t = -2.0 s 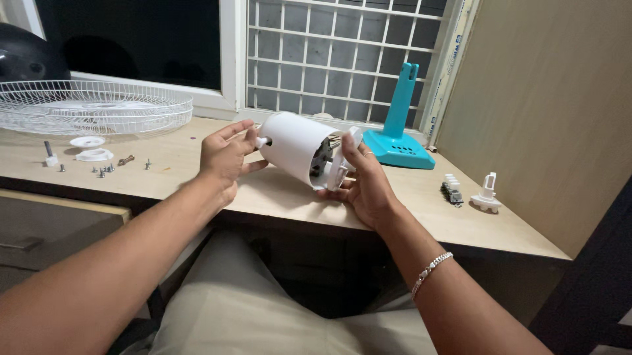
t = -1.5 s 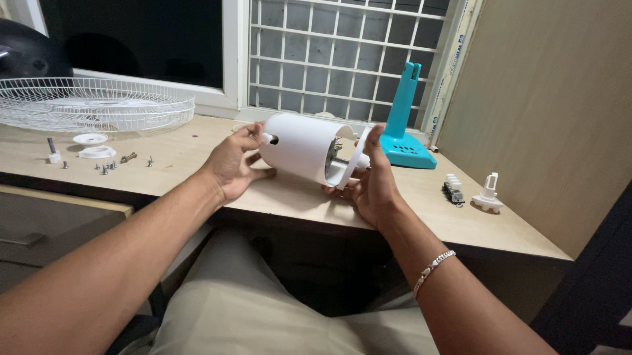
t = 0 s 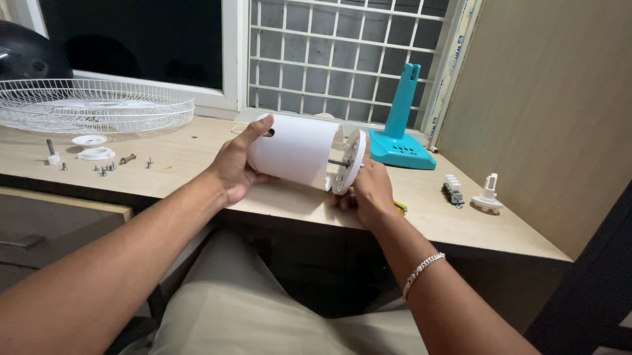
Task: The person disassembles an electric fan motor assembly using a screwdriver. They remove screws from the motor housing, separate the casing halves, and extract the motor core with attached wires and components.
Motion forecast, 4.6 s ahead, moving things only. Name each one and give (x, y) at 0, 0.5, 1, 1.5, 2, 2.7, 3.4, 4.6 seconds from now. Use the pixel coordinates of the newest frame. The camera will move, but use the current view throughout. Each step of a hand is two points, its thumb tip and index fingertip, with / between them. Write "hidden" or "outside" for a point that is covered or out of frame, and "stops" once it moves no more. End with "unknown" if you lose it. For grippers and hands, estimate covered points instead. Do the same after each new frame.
white cylindrical motor housing: (293, 150) (286, 146) (307, 139) (318, 145) (315, 148) (315, 147) (320, 146) (296, 137)
round white perforated cover plate: (350, 163) (337, 150) (342, 106) (324, 94) (318, 95) (318, 93) (339, 57) (387, 173)
metal fan motor with shaft: (336, 162) (327, 153) hidden hidden hidden hidden (341, 107) (308, 89)
left hand: (265, 121)/(275, 133) (260, 120)/(265, 131) (266, 130)/(281, 161) (285, 142)/(282, 177) (313, 174)/(291, 140) (304, 169)/(291, 143) (304, 171)/(285, 136) (279, 156)/(267, 139)
right hand: (363, 140)/(337, 173) (352, 137)/(335, 152) (334, 121)/(352, 129) (306, 98)/(343, 110) (314, 119)/(343, 103) (315, 108)/(350, 97) (361, 67)/(362, 82) (405, 185)/(415, 181)

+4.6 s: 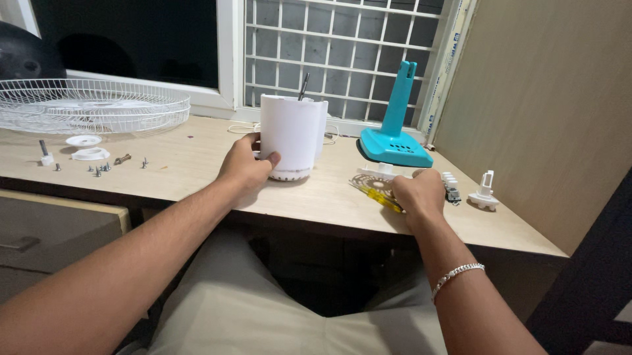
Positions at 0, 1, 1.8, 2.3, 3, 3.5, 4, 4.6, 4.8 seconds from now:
white cylindrical motor housing: (292, 137) (293, 134) (293, 134) (305, 141) (293, 135) (301, 129) (303, 132) (299, 127) (299, 124)
round white perforated cover plate: (383, 173) (373, 178) (400, 169) (405, 173) stops
metal fan motor with shaft: (303, 89) (307, 89) (307, 89) (309, 91) (317, 127) (305, 120) (307, 127) (305, 120) (304, 118)
left hand: (275, 157)/(263, 140) (311, 170)/(316, 152) (397, 177)/(383, 171) (319, 110)/(287, 96) (312, 154)/(267, 105) (315, 168)/(279, 95) (312, 172)/(289, 100) (314, 168)/(282, 96) (314, 167)/(281, 94)
right hand: (402, 184)/(412, 180) (377, 173)/(378, 168) (391, 170)/(406, 179) (350, 130)/(350, 139) (344, 127)/(335, 135) (339, 81)/(346, 113) (309, 118)/(339, 140) (323, 104)/(332, 114) (316, 85)/(325, 101)

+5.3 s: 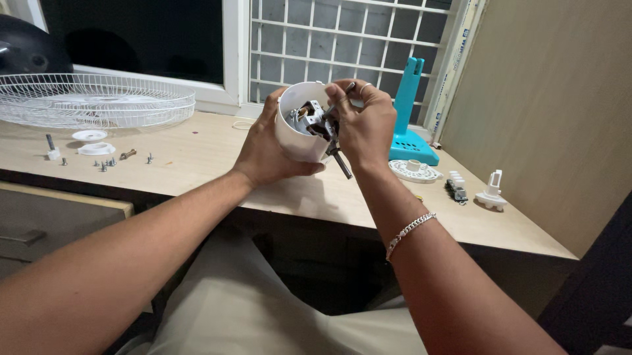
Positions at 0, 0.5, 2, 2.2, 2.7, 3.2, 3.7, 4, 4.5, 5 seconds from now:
white cylindrical motor housing: (306, 124) (317, 133) (232, 115) (214, 105) (218, 104) (217, 111) stops
metal fan motor with shaft: (315, 119) (333, 118) (351, 132) (338, 143) (325, 157) (310, 161) (314, 155) (313, 152) (306, 153) (313, 156)
left hand: (321, 169)/(294, 91) (328, 180)/(306, 110) (237, 160)/(205, 96) (216, 150)/(180, 97) (229, 140)/(183, 81) (236, 111)/(181, 89) (220, 116)/(149, 89) (306, 147)/(289, 126) (320, 173)/(298, 136) (292, 128)/(282, 130)
right hand: (328, 85)/(330, 88) (377, 57)/(358, 77) (418, 58)/(396, 80) (383, 71)/(368, 96) (349, 84)/(339, 108) (318, 112)/(316, 138) (340, 135)/(330, 156) (350, 137)/(336, 126) (353, 146)/(341, 150) (352, 162)/(366, 154)

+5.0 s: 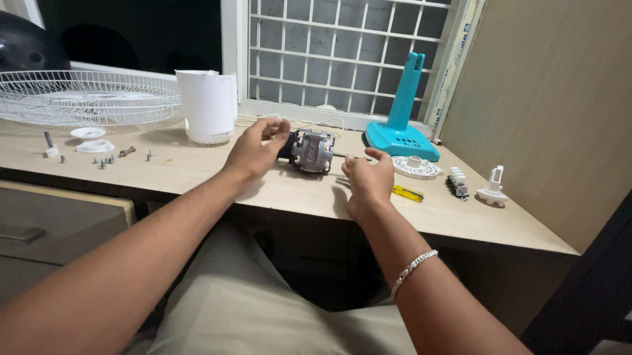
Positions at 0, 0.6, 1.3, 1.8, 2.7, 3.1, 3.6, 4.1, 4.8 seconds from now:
metal fan motor with shaft: (310, 151) (313, 154) (297, 153) (296, 148) stops
yellow screwdriver: (406, 193) (406, 193) (406, 193) (375, 185) (303, 169) (301, 170) (300, 169) (302, 168) (308, 168)
left hand: (288, 122)/(278, 125) (298, 145)/(298, 142) (281, 130)/(278, 136) (257, 161)/(246, 151) (279, 171)/(260, 146) (285, 177)/(275, 133) (276, 135)/(277, 136) (279, 138)/(276, 140) (281, 144)/(273, 141)
right hand: (348, 157)/(363, 149) (359, 141)/(344, 152) (324, 149)/(317, 157) (373, 188)/(382, 185) (304, 161)/(307, 176) (305, 165)/(306, 173) (306, 165)/(311, 177) (306, 165)/(309, 174) (308, 165)/(311, 169)

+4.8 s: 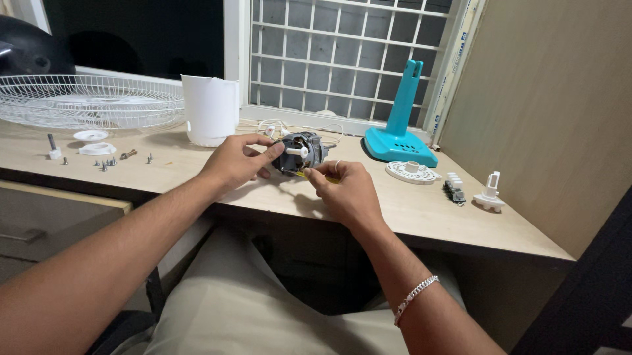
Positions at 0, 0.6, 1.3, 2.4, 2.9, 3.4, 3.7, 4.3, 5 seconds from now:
metal fan motor with shaft: (299, 153) (298, 152) (299, 153) (302, 155) (304, 153) (310, 158) stops
yellow screwdriver: (307, 176) (323, 173) (321, 174) (341, 175) (354, 183) (347, 186) stops
left hand: (281, 150)/(274, 147) (283, 151)/(273, 147) (285, 153)/(274, 153) (289, 157)/(284, 158) (320, 163)/(303, 138) (330, 164)/(323, 145) stops
right hand: (308, 171)/(311, 176) (307, 174)/(314, 170) (313, 175)/(321, 170) (333, 173)/(339, 172) (338, 177)/(349, 175) (336, 181)/(343, 180) stops

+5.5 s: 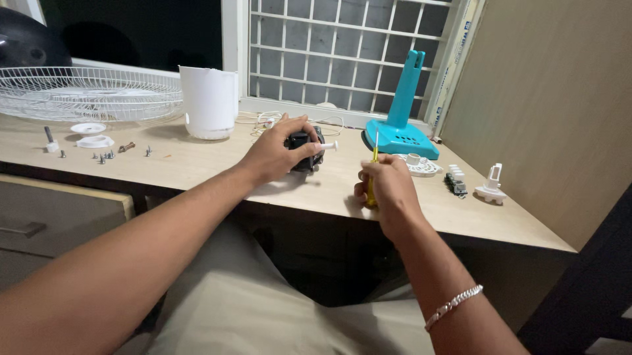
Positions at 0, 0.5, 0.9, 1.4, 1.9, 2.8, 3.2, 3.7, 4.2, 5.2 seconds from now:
yellow screwdriver: (373, 174) (337, 155) (319, 152) (310, 155) (327, 158) (429, 172) (417, 169) (331, 122) (234, 136) (233, 156)
left hand: (321, 147)/(314, 146) (281, 146)/(287, 129) (275, 173)/(283, 133) (284, 175)/(283, 133) (289, 173)/(282, 132) (402, 183)/(405, 168) (407, 177)/(401, 174) (316, 124)/(311, 126) (190, 144)/(189, 142) (136, 160)/(139, 159)
right hand: (365, 162)/(367, 164) (316, 168)/(319, 169) (294, 163)/(299, 170) (296, 163)/(301, 169) (318, 162)/(319, 173) (418, 184)/(424, 181) (402, 175)/(408, 175) (309, 130)/(318, 121) (218, 150)/(219, 143) (220, 171)/(222, 169)

